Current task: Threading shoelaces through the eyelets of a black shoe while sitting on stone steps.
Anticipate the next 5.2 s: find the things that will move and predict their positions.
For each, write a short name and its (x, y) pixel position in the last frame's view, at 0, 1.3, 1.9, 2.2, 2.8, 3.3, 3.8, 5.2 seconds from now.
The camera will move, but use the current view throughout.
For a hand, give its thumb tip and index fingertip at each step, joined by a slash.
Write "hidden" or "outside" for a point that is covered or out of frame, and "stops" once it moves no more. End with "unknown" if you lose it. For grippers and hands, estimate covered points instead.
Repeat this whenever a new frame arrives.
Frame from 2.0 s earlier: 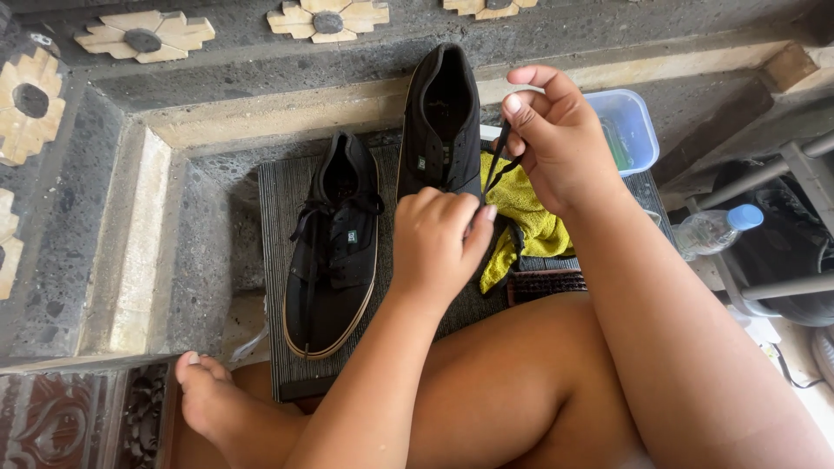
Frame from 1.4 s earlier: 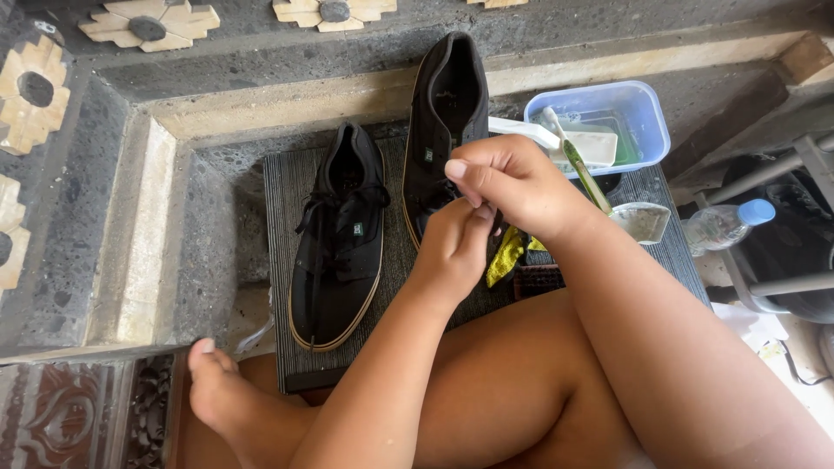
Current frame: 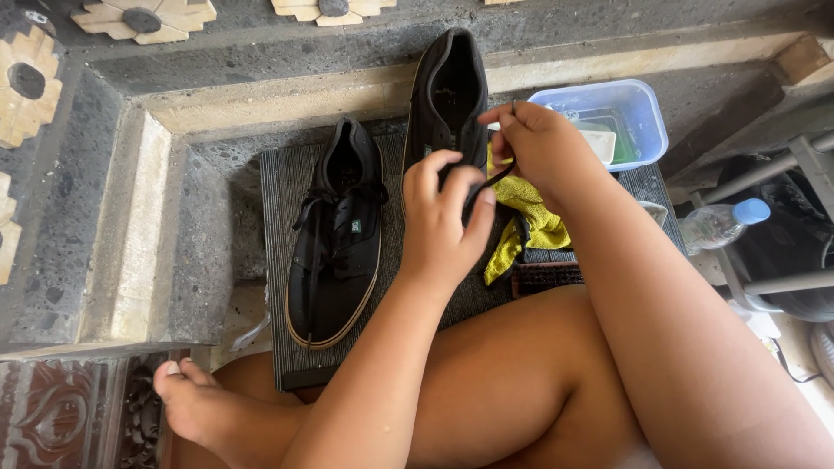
black canvas shoe: (447, 141) (447, 146) (450, 161) stops
black shoelace: (485, 182) (463, 176) (464, 174) (461, 168) (438, 168) (440, 192) (428, 172) (460, 123)
left hand: (487, 191)/(479, 184) (455, 191)/(460, 155) (445, 153)/(445, 149) (443, 147)/(443, 152) (369, 153)/(375, 158) (443, 188)/(411, 202) (333, 146)/(350, 166) (418, 39)/(432, 75)
right hand: (506, 115)/(488, 126) (465, 156)/(471, 125) (465, 161)/(468, 139) (470, 155)/(468, 125) (464, 155)/(477, 130) (485, 146)/(484, 132) (486, 135)/(478, 128) (442, 191)/(462, 132)

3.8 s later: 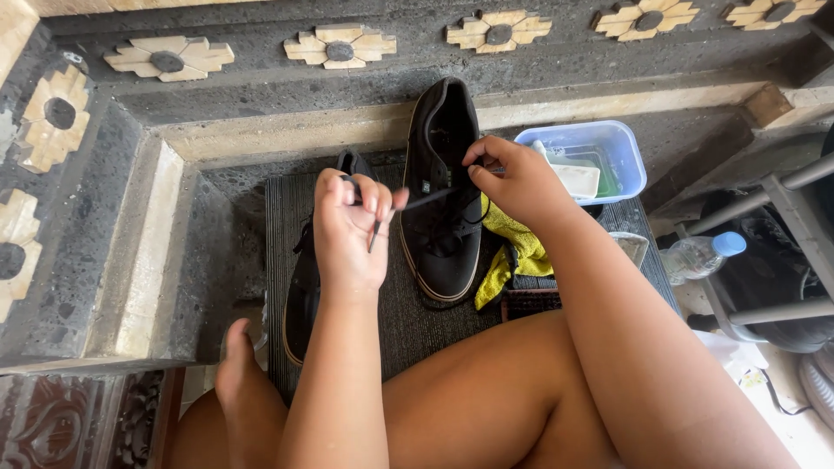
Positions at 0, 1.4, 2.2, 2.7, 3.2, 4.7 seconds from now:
black shoelace: (420, 203) (449, 159) (447, 212) (452, 233) (445, 222) (411, 235)
left hand: (333, 178)/(348, 196) (413, 86)/(425, 117) (427, 196)/(432, 227) (463, 250)/(444, 215) (444, 230)/(460, 211) (371, 207)/(397, 175)
right hand: (475, 170)/(468, 163) (434, 219)/(454, 166) (429, 208)/(457, 175) (459, 214)/(440, 165) (468, 174)/(457, 192) (430, 253)/(438, 223)

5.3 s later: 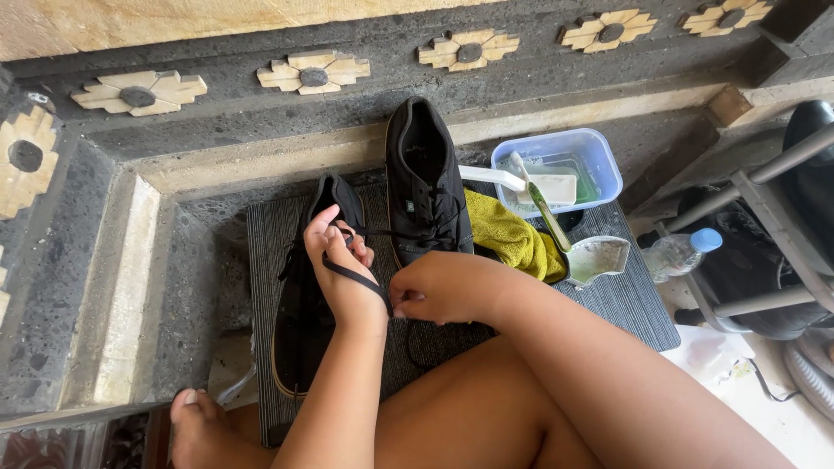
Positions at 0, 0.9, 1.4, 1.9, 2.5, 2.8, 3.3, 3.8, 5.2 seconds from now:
black shoelace: (380, 254) (418, 234) (410, 250) (428, 232) (419, 227) (418, 227) (423, 221) stops
left hand: (333, 231)/(337, 210) (375, 247)/(398, 222) (393, 224)/(407, 227) (408, 236)/(404, 217) (412, 232)/(411, 223) (407, 212)/(399, 211) (407, 214)/(407, 214) (409, 217)/(411, 219) (419, 202)/(398, 184)
right hand: (400, 304)/(399, 306) (430, 208)/(424, 197) (418, 229)/(397, 223) (444, 200)/(443, 197) (435, 208)/(429, 183) (442, 212)/(428, 184) (438, 206)/(428, 180) (438, 205)/(428, 183) (426, 195)/(435, 203)

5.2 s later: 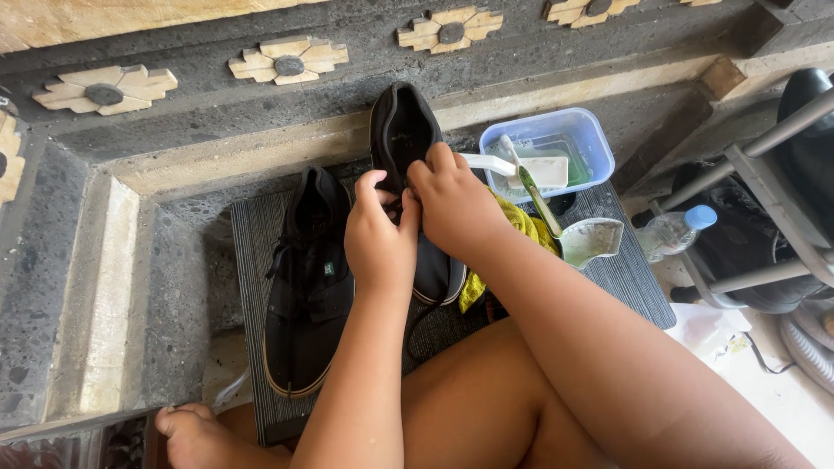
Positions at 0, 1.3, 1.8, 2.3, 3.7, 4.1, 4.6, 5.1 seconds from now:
black shoelace: (412, 211) (430, 187) (431, 200) (429, 202) (437, 187) (434, 186) (428, 185) (403, 218)
left hand: (406, 195)/(384, 177) (409, 195)/(383, 183) (455, 236)/(394, 182) (443, 236)/(390, 184) (399, 195)/(387, 145) (412, 186)/(411, 179) (406, 166)/(404, 161) (371, 192)/(376, 176)
right hand: (413, 187)/(424, 194) (467, 152)/(451, 154) (439, 169)/(466, 141) (429, 161)/(424, 172) (450, 164)/(455, 170) (448, 172)/(443, 169) (437, 184)/(441, 187) (427, 222)/(442, 221)

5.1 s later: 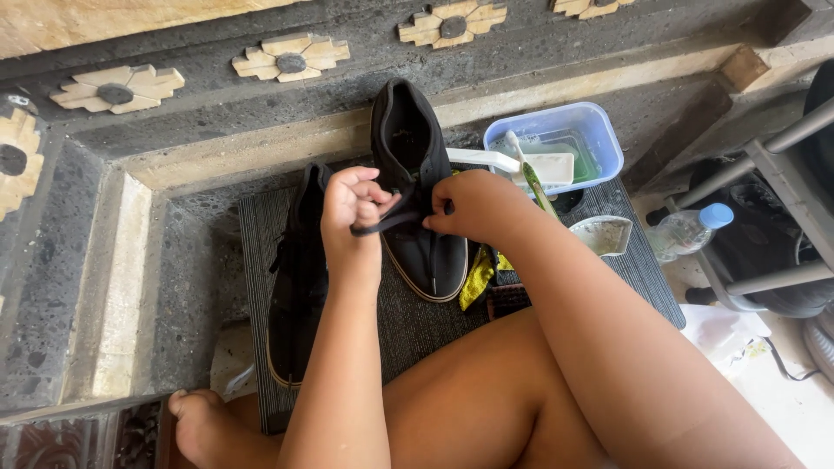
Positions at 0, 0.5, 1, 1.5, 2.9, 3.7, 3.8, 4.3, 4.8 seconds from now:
black shoelace: (404, 215) (396, 202) (430, 212) (420, 208) (434, 173) (426, 194) (423, 192) (447, 186) (447, 199)
left hand: (369, 189)/(376, 173) (286, 195)/(370, 181) (397, 213)/(393, 238) (351, 184)/(364, 229) (374, 224)/(400, 184) (417, 207)/(405, 161) (415, 207)/(396, 158) (425, 206)/(397, 152) (429, 208)/(410, 168)
right hand: (430, 219)/(444, 218) (441, 189)/(430, 198) (458, 160)/(460, 174) (438, 143)/(440, 156) (453, 117)/(452, 137) (434, 186)/(433, 175) (431, 180)/(426, 168) (444, 154)/(442, 167) (444, 177)/(447, 188)

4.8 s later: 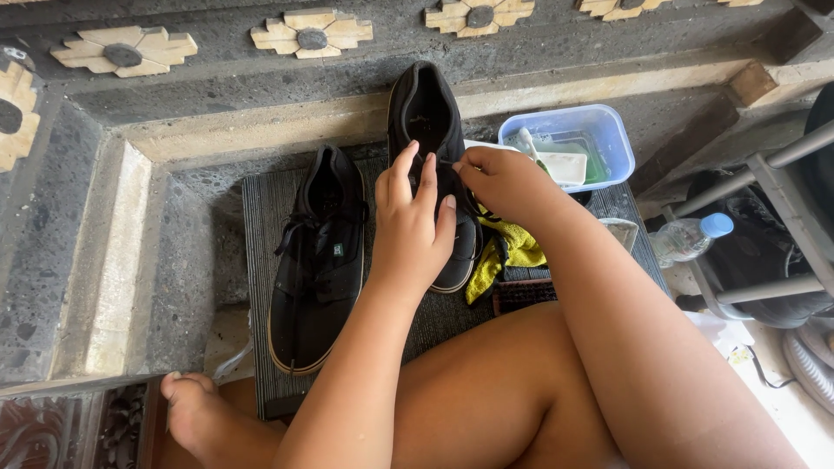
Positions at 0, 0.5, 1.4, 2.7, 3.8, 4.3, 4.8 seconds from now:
black shoelace: (463, 193) (460, 197) (449, 200) (451, 193) (446, 201) (441, 198) (441, 174)
left hand: (447, 199)/(431, 158) (439, 200)/(433, 162) (433, 208)/(436, 173) (442, 200)/(443, 169) (446, 198)/(434, 179) stops
right hand: (462, 170)/(463, 182) (459, 168)/(459, 181) (443, 157)/(441, 129) (448, 131)/(451, 140) (441, 173)/(474, 157) (443, 180)/(456, 189) (484, 140)/(482, 167)

